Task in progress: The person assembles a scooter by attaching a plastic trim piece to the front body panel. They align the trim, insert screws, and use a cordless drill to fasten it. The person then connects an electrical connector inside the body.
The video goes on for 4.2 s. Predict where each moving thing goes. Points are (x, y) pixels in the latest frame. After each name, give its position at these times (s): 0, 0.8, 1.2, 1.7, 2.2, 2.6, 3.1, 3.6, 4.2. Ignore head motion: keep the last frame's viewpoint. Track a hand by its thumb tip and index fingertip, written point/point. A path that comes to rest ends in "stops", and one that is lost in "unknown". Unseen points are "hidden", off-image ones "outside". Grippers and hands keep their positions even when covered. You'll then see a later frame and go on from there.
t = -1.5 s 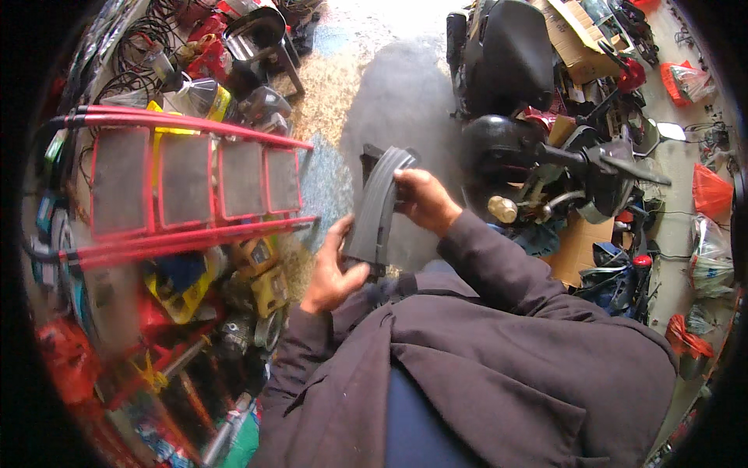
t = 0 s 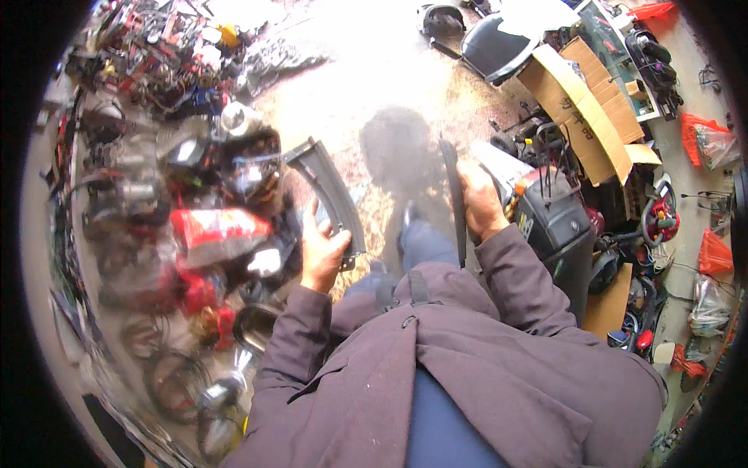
curved gray plastic trim piece: (456, 197) outside outside outside outside outside outside outside outside
curved gray plastic trim piece: (331, 193) outside outside outside outside outside outside outside outside
left hand: (348, 234)/(319, 198) outside outside outside outside outside outside outside outside
right hand: (456, 164)/(453, 171) outside outside outside outside outside outside outside outside

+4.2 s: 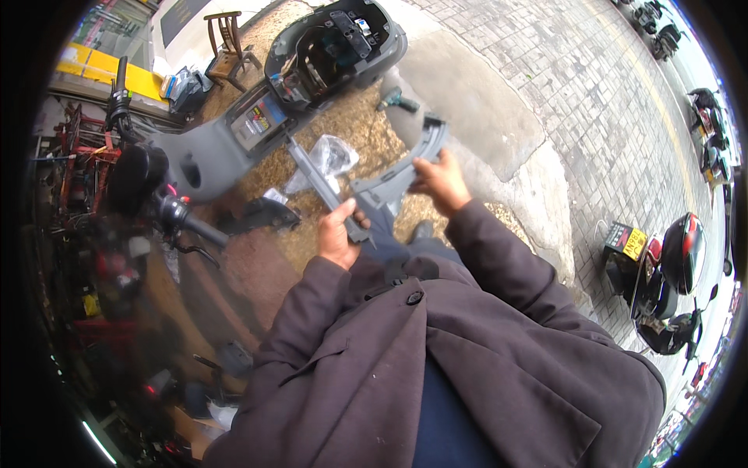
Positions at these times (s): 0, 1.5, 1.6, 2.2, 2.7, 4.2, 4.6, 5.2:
curved gray plastic trim piece: (407, 171) (334, 80) (335, 82) (335, 91) (337, 96) (337, 82) stops
curved gray plastic trim piece: (324, 188) (284, 104) (285, 107) (293, 118) (292, 115) stops
left hand: (349, 200)/(352, 204) (298, 105)/(302, 106) (297, 106)/(300, 108) (306, 115)/(306, 118) (306, 111)/(303, 114) stops
right hand: (414, 158)/(420, 154) (340, 79)/(329, 83) (341, 79)/(330, 84) (340, 89)/(332, 94) (343, 93)/(332, 99) (329, 89)/(328, 88) (335, 89)/(332, 89) (336, 88)/(332, 89)

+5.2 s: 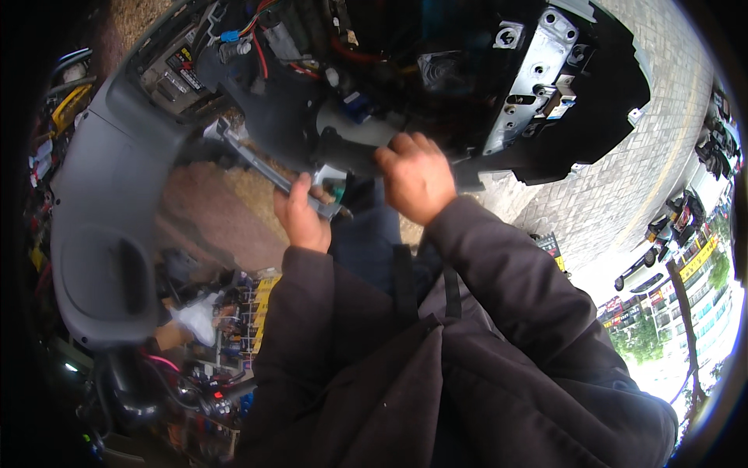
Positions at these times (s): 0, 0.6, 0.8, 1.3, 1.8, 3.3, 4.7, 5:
curved gray plastic trim piece: (390, 161) (385, 156) (384, 151) (388, 138) (393, 128) (383, 154) (379, 163) (376, 164)
curved gray plastic trim piece: (269, 173) (278, 175) (283, 181) (312, 216) (329, 234) (328, 226) (278, 173) (273, 169)
left hand: (301, 174)/(301, 171) (307, 178)/(309, 177) (310, 183)/(311, 179) (334, 214)/(334, 211) (354, 233)/(352, 229) (351, 227)/(350, 224) (303, 170)/(303, 169) (298, 166)/(300, 166)
right hand: (392, 175)/(382, 158) (392, 170)/(381, 156) (391, 154)/(379, 145) (393, 125)/(380, 113) (390, 124)/(380, 105) (389, 157)/(382, 139) (402, 177)/(376, 163) (393, 180)/(369, 163)

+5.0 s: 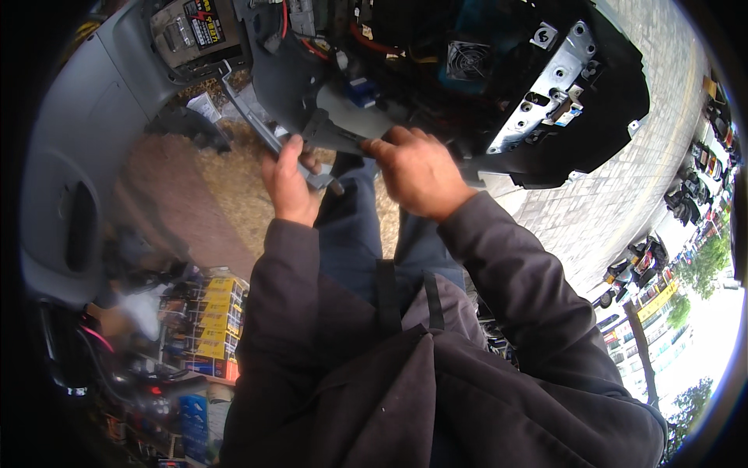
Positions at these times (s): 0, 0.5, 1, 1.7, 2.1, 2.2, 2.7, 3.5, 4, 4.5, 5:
curved gray plastic trim piece: (264, 133) (233, 123) (206, 1) hidden hidden hidden hidden hidden hidden hidden hidden
left hand: (292, 136)/(292, 137) (261, 120)/(258, 125) (227, 11)/(211, 19) (250, 22)/(241, 20) (245, 39)/(240, 39) (246, 35)/(242, 43) (257, 103)/(269, 98) (300, 124)/(308, 122) (286, 117)/(285, 113) (296, 124)/(287, 117) (335, 159)/(347, 119)
right hand: (392, 166)/(369, 145) (391, 167)/(369, 150) (393, 171)/(373, 152) (399, 178)/(378, 156) (399, 178)/(379, 157) (398, 178)/(379, 157) (397, 172)/(382, 155) (390, 188)/(387, 160) (375, 171)/(377, 159) (389, 174)/(390, 161) (382, 181)/(385, 168)

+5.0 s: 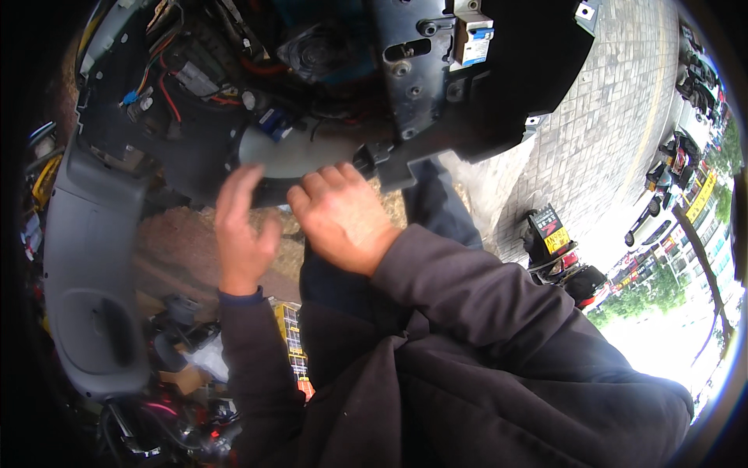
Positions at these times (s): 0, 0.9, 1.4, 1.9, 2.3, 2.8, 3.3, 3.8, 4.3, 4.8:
curved gray plastic trim piece: (304, 187) (311, 180) (318, 184) (324, 186) (332, 182) (344, 181) (352, 173) (347, 171) (343, 169) (354, 171)
left hand: (263, 212)/(254, 172) (266, 203)/(271, 178) (291, 209)/(305, 176) (308, 201)/(307, 181) (324, 209)/(326, 168) (338, 195)/(342, 166) (332, 189)/(336, 168) (327, 188)/(325, 170) (325, 190)/(325, 171) (336, 192)/(338, 152)
right hand: (309, 217)/(307, 202) (302, 252)/(286, 222) (306, 260)/(289, 229) (368, 215)/(366, 197) (383, 189)/(371, 176) (380, 195)/(374, 188) (375, 200)/(366, 191) (374, 203)/(359, 196) (367, 204)/(355, 197) (379, 183)/(362, 183)

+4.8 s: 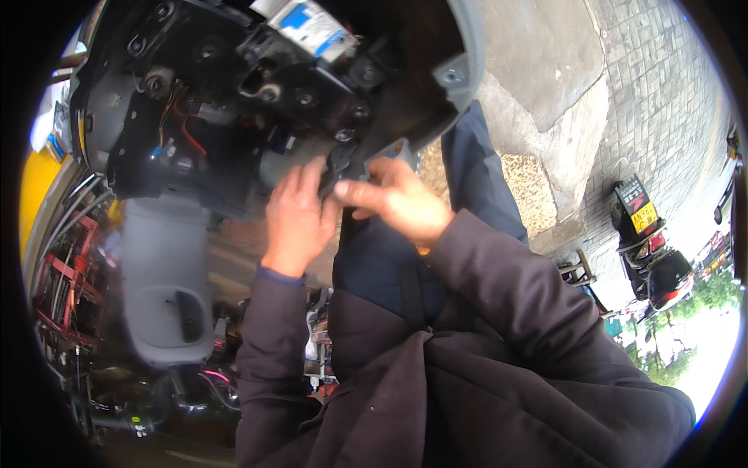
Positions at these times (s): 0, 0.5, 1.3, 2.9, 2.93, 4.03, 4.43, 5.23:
curved gray plastic trim piece: (332, 175) (314, 187) (287, 190) (276, 175) (275, 175) (289, 201) (288, 205) (295, 199)
left hand: (327, 195)/(320, 158) (345, 191)/(336, 158) (310, 221)/(294, 213) (289, 180)/(290, 165) (288, 182)/(290, 165) (260, 219)/(260, 199) (256, 219)/(261, 202) (258, 223)/(266, 206)
right hand: (338, 189)/(340, 186) (363, 199)/(387, 203) (273, 210)/(282, 177) (283, 201)/(273, 180) (283, 201)/(271, 180) (301, 209)/(281, 182) (298, 212)/(272, 185) (302, 210)/(278, 179)

